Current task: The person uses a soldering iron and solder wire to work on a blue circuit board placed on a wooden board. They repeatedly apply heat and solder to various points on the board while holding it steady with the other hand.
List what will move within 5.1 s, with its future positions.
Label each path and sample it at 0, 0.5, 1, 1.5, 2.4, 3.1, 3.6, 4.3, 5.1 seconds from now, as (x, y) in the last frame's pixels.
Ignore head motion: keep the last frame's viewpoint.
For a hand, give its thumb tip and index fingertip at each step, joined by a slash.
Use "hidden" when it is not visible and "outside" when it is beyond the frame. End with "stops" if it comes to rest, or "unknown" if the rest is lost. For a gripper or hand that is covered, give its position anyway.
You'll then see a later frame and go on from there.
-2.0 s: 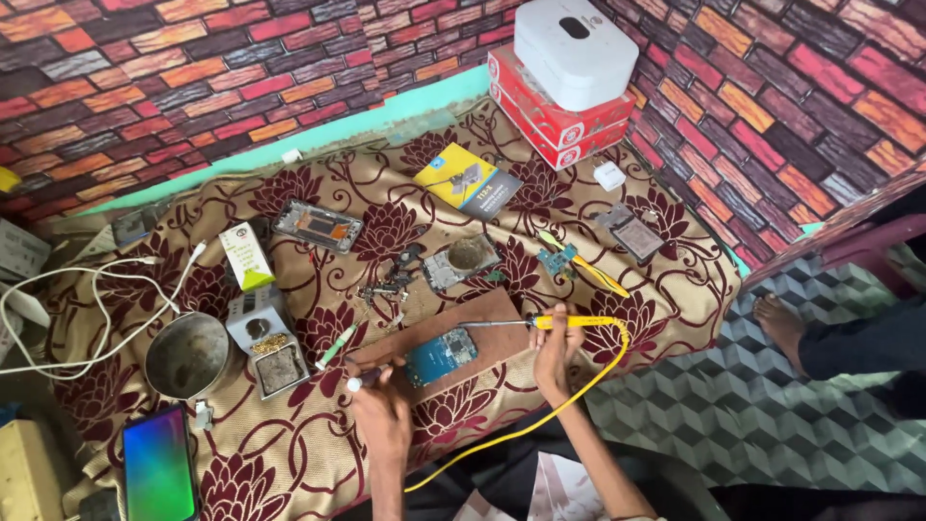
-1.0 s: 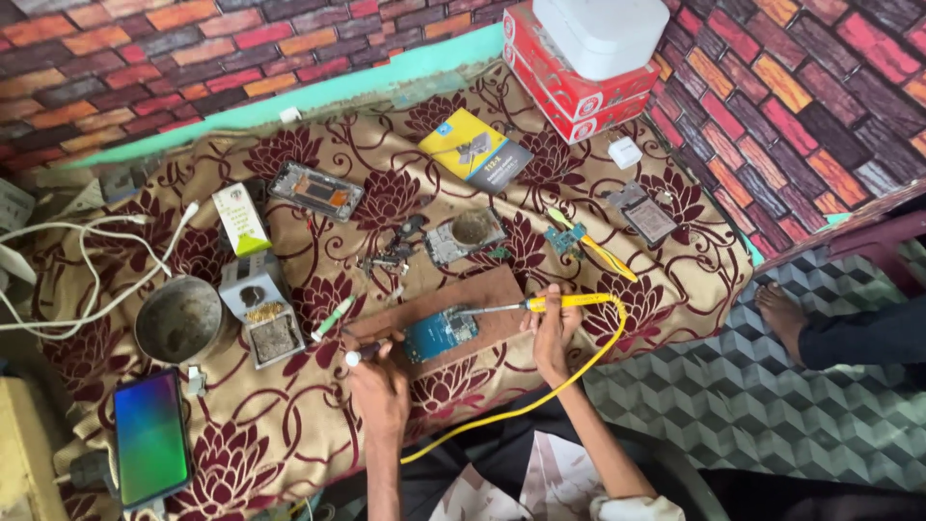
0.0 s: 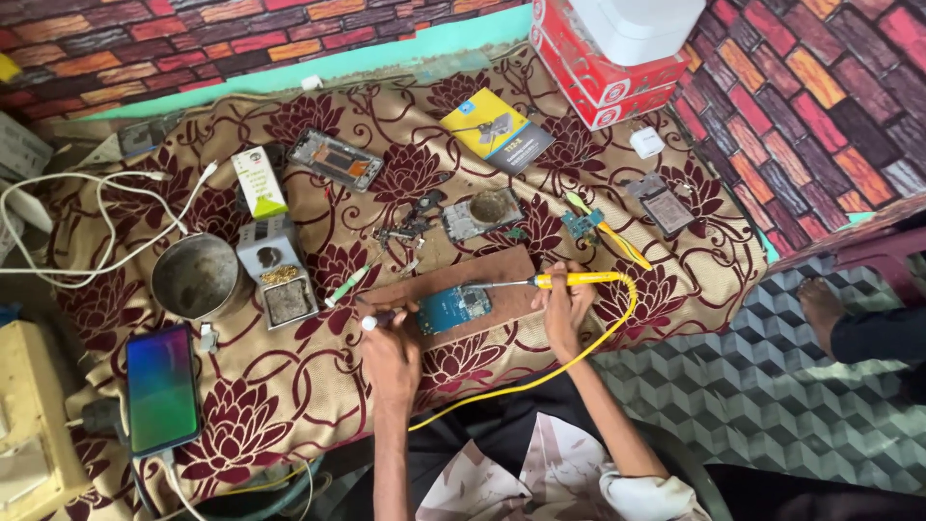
yellow soldering iron: (550, 281) (528, 246) (519, 250) (519, 263) (553, 224) (539, 224) (566, 304) (572, 304) (560, 288)
right hand: (556, 264)/(544, 278) (521, 233)/(517, 248) (503, 240)/(518, 261) (508, 250)/(521, 276) (551, 211)/(544, 223) (536, 211)/(534, 225) (584, 288)/(566, 297) (584, 291)/(576, 298) (570, 270)/(564, 287)

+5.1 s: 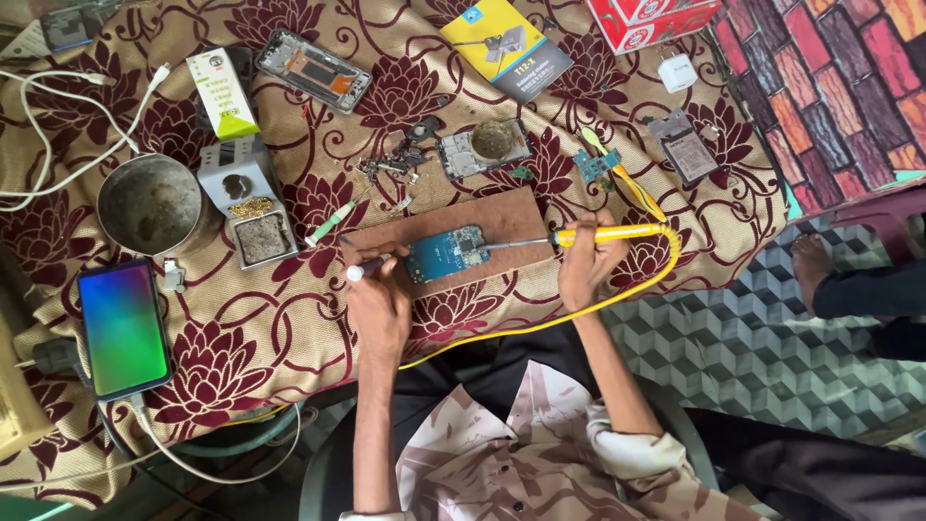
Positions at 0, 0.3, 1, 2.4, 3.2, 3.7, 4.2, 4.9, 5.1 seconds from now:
yellow soldering iron: (570, 237) (553, 226) (542, 244) (580, 249) (578, 239) (577, 235) (554, 232) (547, 250) (548, 250)
purple screwdriver with white cap: (369, 268) (368, 268) (368, 267) (370, 267) (373, 268) (374, 267) (372, 267) (346, 263) (349, 262)
left hand: (386, 274)/(385, 256) (385, 274)/(383, 255) (384, 268)/(382, 255) (384, 267)/(384, 257) (387, 266)/(391, 259) (387, 263)/(387, 261) (384, 268)/(387, 258) (363, 267)/(352, 254) (364, 268)/(356, 255)
right hand: (583, 218)/(575, 237) (561, 203)/(566, 228) (539, 226)/(562, 229) (593, 231)/(590, 248) (593, 222)/(583, 237) (592, 216)/(583, 233) (553, 214)/(565, 236) (530, 235)/(545, 251) (532, 235)/(546, 253)

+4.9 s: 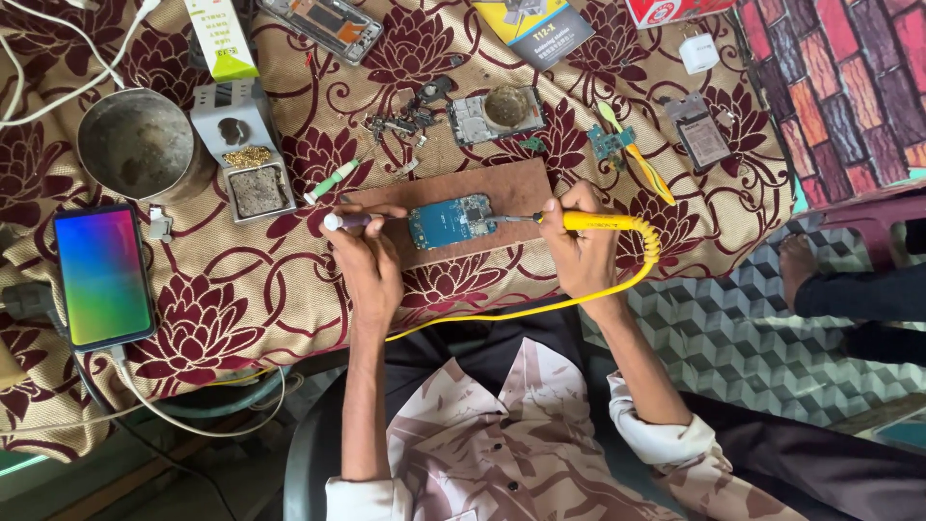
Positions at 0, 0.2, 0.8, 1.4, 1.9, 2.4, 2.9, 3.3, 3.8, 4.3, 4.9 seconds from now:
yellow soldering iron: (564, 220) (565, 220) (588, 146) (568, 136) (582, 142) (573, 141) (574, 138) (578, 139) (615, 192) (582, 232) (579, 231)
purple screwdriver with white cap: (353, 220) (356, 219) (368, 223) (372, 228) (484, 208) (417, 206) (353, 215) (355, 211) (352, 212) (362, 219) (368, 219)
left hand: (370, 226)/(361, 211) (371, 227)/(364, 213) (375, 230)/(370, 212) (390, 222)/(390, 222) (478, 220)/(485, 203) (422, 213)/(423, 200) (375, 223)/(361, 206) (376, 214)/(355, 199) (370, 220)/(364, 203) (376, 223)/(369, 214) (381, 216)/(383, 209)
right hand: (548, 203)/(562, 221) (550, 203)/(562, 223) (588, 127)/(579, 143) (569, 120)/(561, 141) (584, 122)/(573, 141) (573, 126)/(568, 143) (577, 123)/(573, 144) (581, 123)/(573, 141) (628, 190)/(616, 180) (599, 219)/(582, 228) (596, 218)/(579, 227)

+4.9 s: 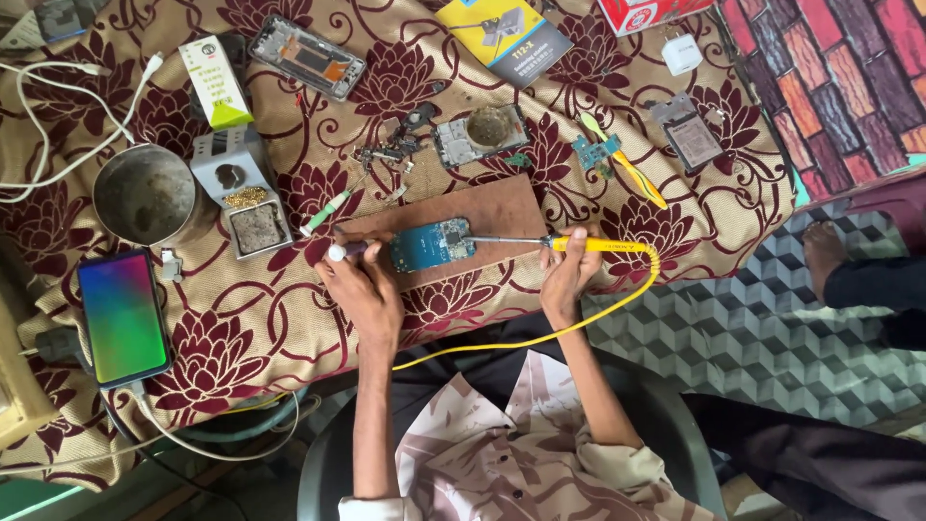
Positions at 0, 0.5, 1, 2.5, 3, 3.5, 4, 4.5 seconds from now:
yellow soldering iron: (566, 245) (561, 231) (523, 204) (519, 222) (534, 231) (564, 158) (540, 160) (548, 155)
right hand: (581, 230)/(567, 240) (568, 215)/(561, 230) (512, 194)/(532, 211) (502, 209)/(521, 237) (513, 220)/(529, 242) (553, 145)/(552, 152) (530, 143)/(532, 161) (532, 138)/(535, 158)

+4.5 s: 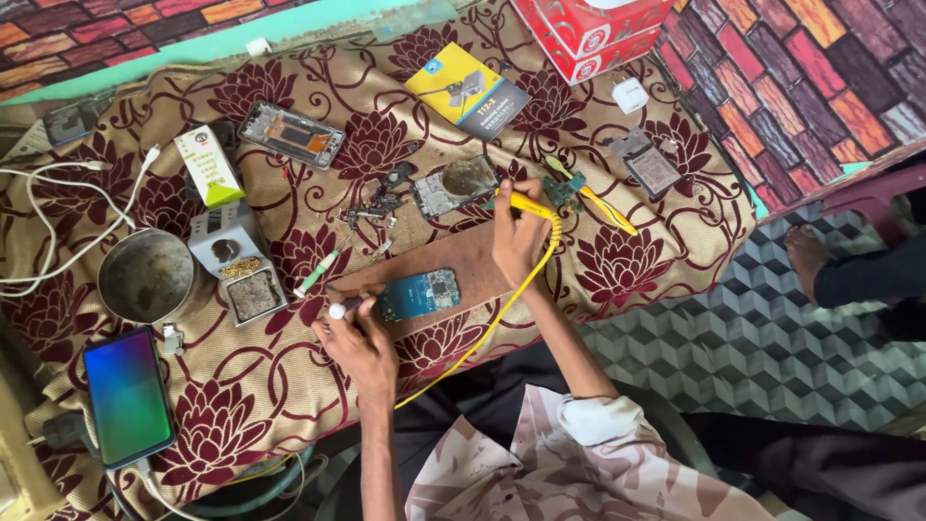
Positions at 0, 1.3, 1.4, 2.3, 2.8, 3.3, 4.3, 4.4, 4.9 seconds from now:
yellow soldering iron: (518, 201) (516, 204) (523, 203) (512, 195) (552, 262) (538, 259) (524, 270) stops
right hand: (501, 187)/(507, 204) (506, 189)/(508, 205) (509, 190)/(511, 205) (497, 187)/(497, 196) (553, 264)/(544, 254) (545, 251)/(537, 256) (529, 258)/(523, 266) stops

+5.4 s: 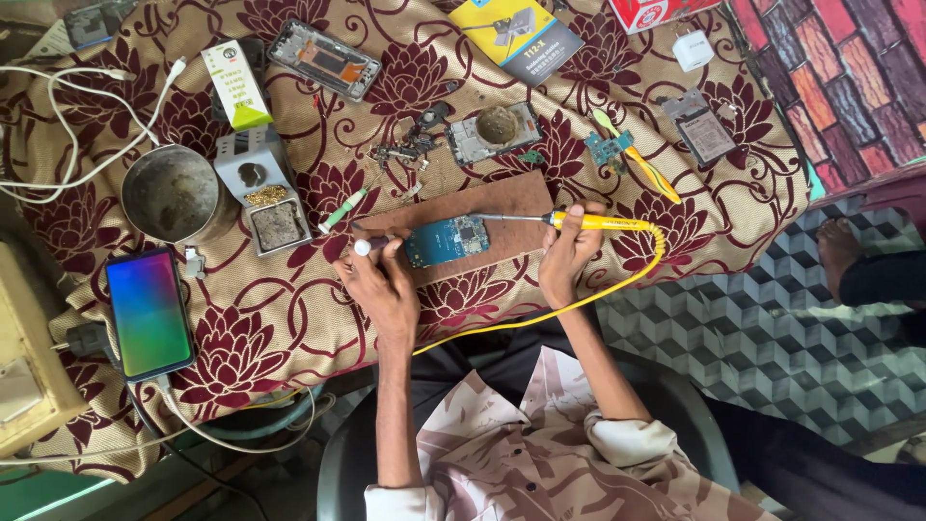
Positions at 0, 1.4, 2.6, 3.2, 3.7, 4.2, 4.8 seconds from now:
yellow soldering iron: (566, 220) (515, 183) (514, 179) (519, 168) (521, 171) (523, 191) (528, 197)
purple screwdriver with white cap: (376, 243) (378, 244) hidden hidden hidden (325, 271) (357, 240)
left hand: (383, 245)/(379, 239) (384, 243)/(386, 240) (342, 493)/(362, 460) unknown
right hand: (575, 206)/(568, 214) (493, 180)/(506, 189) (493, 173)/(512, 186) (495, 170)/(506, 161) (498, 168)/(508, 169) (501, 188)/(516, 210) (506, 191)/(519, 208)

